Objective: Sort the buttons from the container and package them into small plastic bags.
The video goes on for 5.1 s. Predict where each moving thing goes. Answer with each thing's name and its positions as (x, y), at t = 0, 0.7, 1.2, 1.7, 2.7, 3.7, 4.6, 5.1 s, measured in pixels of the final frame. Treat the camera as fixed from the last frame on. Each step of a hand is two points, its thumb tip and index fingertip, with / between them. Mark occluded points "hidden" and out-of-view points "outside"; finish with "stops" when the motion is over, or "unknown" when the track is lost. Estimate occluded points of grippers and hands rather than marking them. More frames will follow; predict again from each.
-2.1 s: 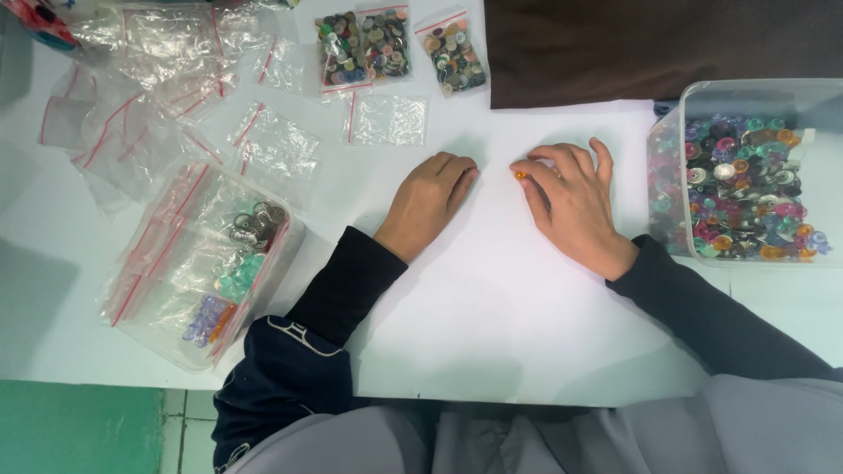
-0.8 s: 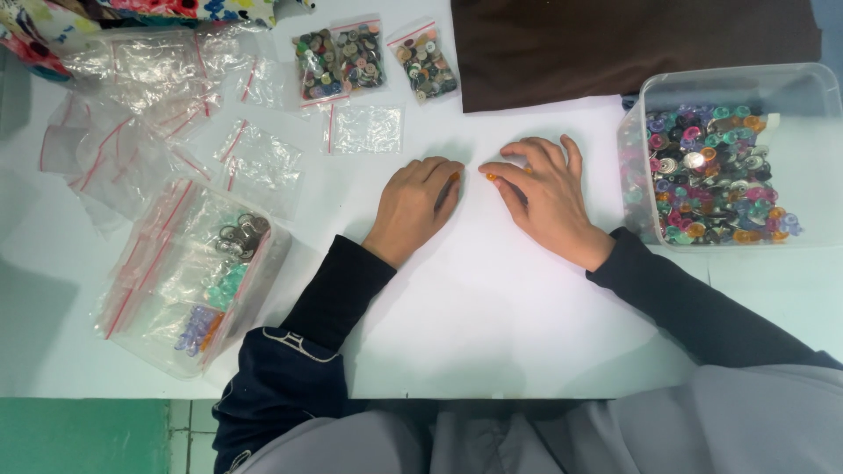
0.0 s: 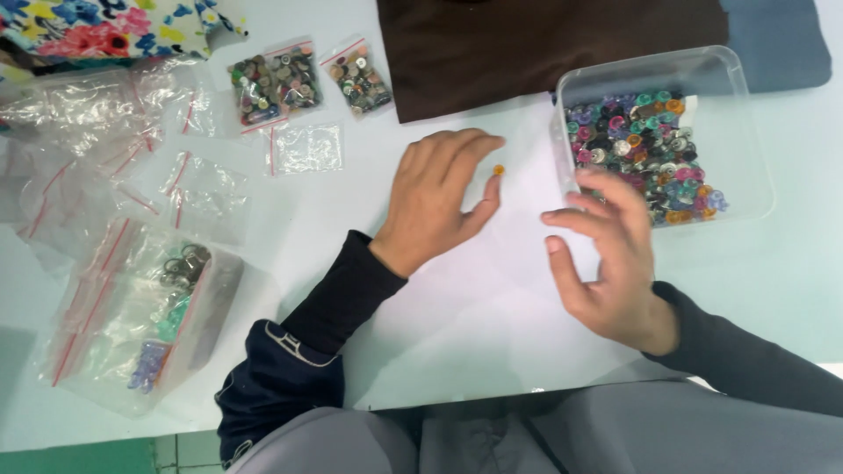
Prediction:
orange button: hidden hidden hidden hidden (495, 207) (497, 181) (504, 178) (504, 178)
left hand: (497, 177)/(501, 138) (573, 188)/(601, 172) (604, 146)/(625, 139) (621, 128)/(629, 129) (461, 194)/(461, 187) (470, 190)/(475, 176) (581, 199)/(591, 195) (612, 160)/(632, 142)
right hand: (553, 238)/(548, 217) (641, 168)/(625, 155) (664, 141)/(650, 129) (665, 129)/(695, 160) (477, 210)/(484, 200) (488, 218)/(482, 183) (621, 185)/(629, 194) (648, 146)/(640, 137)

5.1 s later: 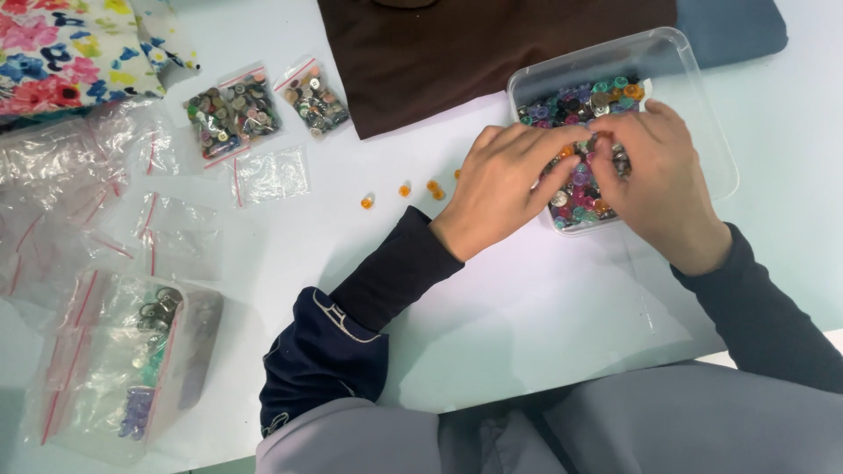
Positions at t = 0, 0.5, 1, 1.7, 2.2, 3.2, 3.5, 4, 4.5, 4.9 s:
orange button: hidden (395, 209) (384, 211) (368, 215) (368, 214) (368, 214) (368, 214) (368, 214) hidden hidden
orange button: hidden (462, 233) (432, 206) (400, 201) stops
orange button: hidden hidden hidden hidden hidden hidden hidden (511, 150) (303, 218) hidden
left hand: (567, 159)/(585, 138) (402, 215)/(389, 206) (372, 224)/(368, 213) (371, 224)/(365, 208) (480, 203)/(471, 189) (549, 170)/(556, 187) (567, 164)/(569, 156) (513, 154)/(517, 153) (312, 220)/(302, 209) (314, 230)/(315, 225)
right hand: (605, 139)/(596, 130) (439, 239)/(427, 235) (405, 212)/(402, 205) (415, 210)/(405, 195) (559, 160)/(534, 152) (622, 179)/(607, 191) (610, 180)/(596, 178) (605, 158)/(597, 154) (382, 217)/(371, 207) (327, 218)/(328, 214)

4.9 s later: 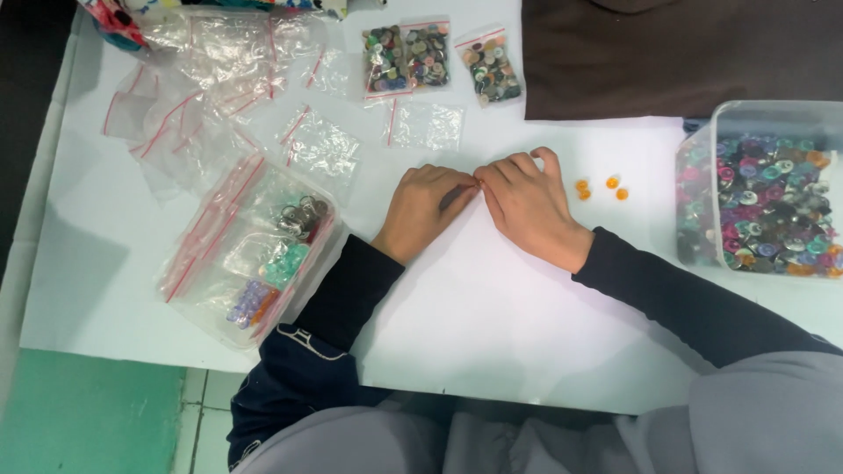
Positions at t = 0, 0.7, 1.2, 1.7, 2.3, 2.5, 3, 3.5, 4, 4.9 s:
small clear zip bag: (424, 125) (427, 126) (420, 130) (507, 170) (486, 189) (481, 227) (479, 240) (470, 226) (476, 216) (474, 224)
left hand: (472, 191)/(473, 186) (430, 167)/(426, 141) (418, 149)/(415, 128) (486, 210)/(481, 180) (452, 194)/(430, 171) (430, 205)/(418, 159) (494, 225)/(505, 192) (490, 206)/(482, 207) (470, 189)/(490, 182) (478, 188)/(502, 193)
right hand: (485, 184)/(482, 180) (484, 192)/(479, 171) (495, 191)/(487, 171) (487, 213)/(508, 197) (520, 195)/(513, 197) (536, 211)/(526, 212) (502, 205)/(500, 200) (494, 203)/(488, 187) (493, 199)/(493, 189) (498, 211)/(496, 208)

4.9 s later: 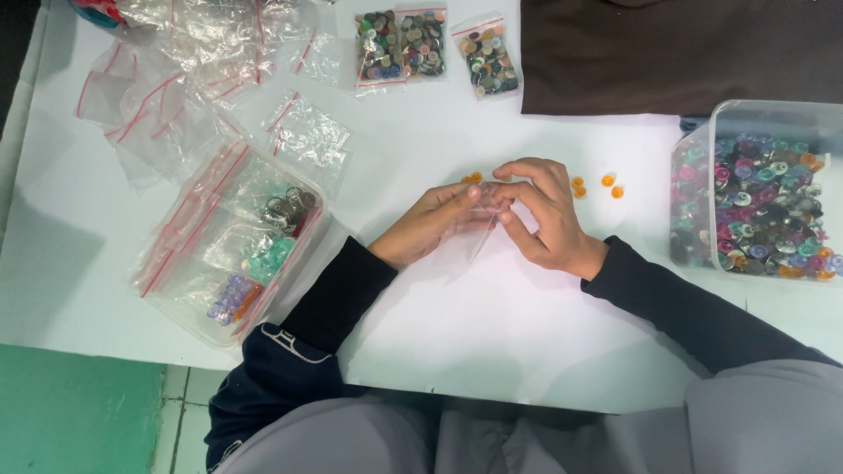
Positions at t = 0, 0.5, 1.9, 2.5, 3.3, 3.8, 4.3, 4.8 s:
small clear zip bag: (474, 221) (473, 222) (465, 207) (426, 181) (458, 204) (471, 224) (485, 230) (462, 211)
left hand: (482, 185)/(505, 190) (473, 180)/(499, 192) (459, 173)/(485, 187) (394, 141)/(445, 129) (445, 172)/(485, 168) (461, 172)/(502, 178) (478, 189)/(511, 205) (441, 158)/(487, 164)
right hand: (502, 209)/(498, 205) (507, 196)/(501, 209) (487, 179)/(470, 160) (482, 202)/(467, 201) (532, 148)/(511, 136) (533, 200)/(524, 191) (512, 200)/(493, 191) (576, 197)/(572, 161)

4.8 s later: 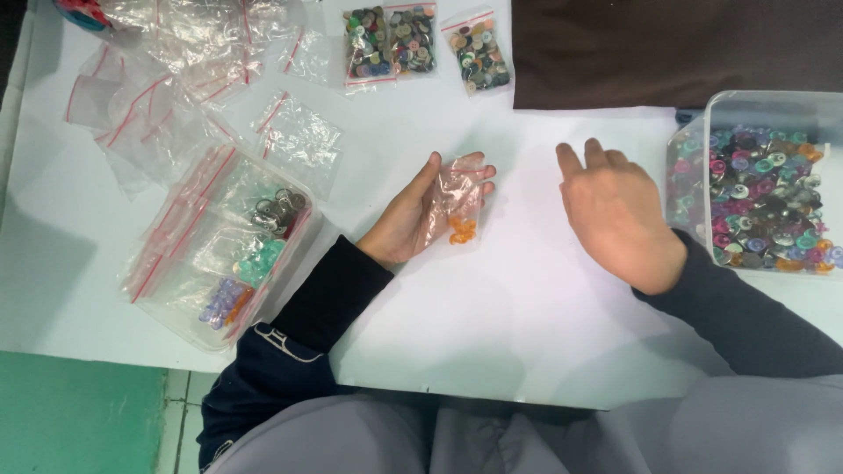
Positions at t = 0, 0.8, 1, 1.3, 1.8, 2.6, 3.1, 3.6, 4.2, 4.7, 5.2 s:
small clear zip bag: (456, 204) (520, 233) (525, 230) (512, 209) (519, 220) (509, 205) (544, 173) stops
left hand: (433, 151)/(481, 156) (527, 189)/(561, 204) (531, 186)/(564, 200) (496, 159)/(535, 160) (513, 172)/(549, 173) (484, 171)/(541, 173) (525, 195)/(522, 183) (523, 193)/(513, 182) (533, 197)/(518, 165) (524, 198)/(519, 196) (525, 203)/(516, 203)
right hand: (571, 188)/(567, 152) (562, 209)/(551, 198) (589, 200)/(568, 197) (596, 214)/(588, 179) (578, 182)/(573, 174) (509, 229)/(520, 208) (535, 193)/(535, 195) (549, 188)/(544, 187) (560, 185)/(560, 183) stops

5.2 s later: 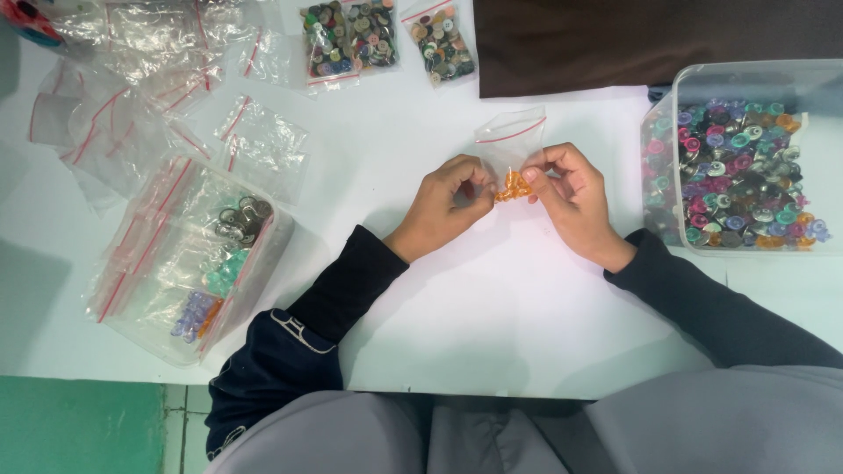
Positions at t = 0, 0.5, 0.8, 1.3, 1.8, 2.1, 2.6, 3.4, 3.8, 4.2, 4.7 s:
small clear zip bag: (511, 157) (498, 167) (503, 168) (500, 170) (506, 162) (506, 162) (500, 166) (492, 157) (486, 166) (476, 173) (484, 167)
left hand: (496, 191)/(487, 193) (501, 202)/(489, 197) (503, 199)/(493, 197) (507, 209)/(494, 200) (505, 193)/(500, 189) (502, 197)/(495, 192) (508, 207)/(505, 192) (505, 197)/(496, 179) (510, 189)/(500, 172) (502, 187)/(506, 183) (507, 186)/(492, 178)
right hand: (527, 172)/(530, 168) (514, 183)/(518, 179) (517, 185)/(519, 182) (513, 187)/(513, 188) (514, 185)/(509, 181) (522, 177)/(518, 181) (511, 188)/(507, 185) (514, 191)/(516, 170) (512, 189)/(508, 168) (513, 187)/(512, 164) (516, 183)/(511, 168)

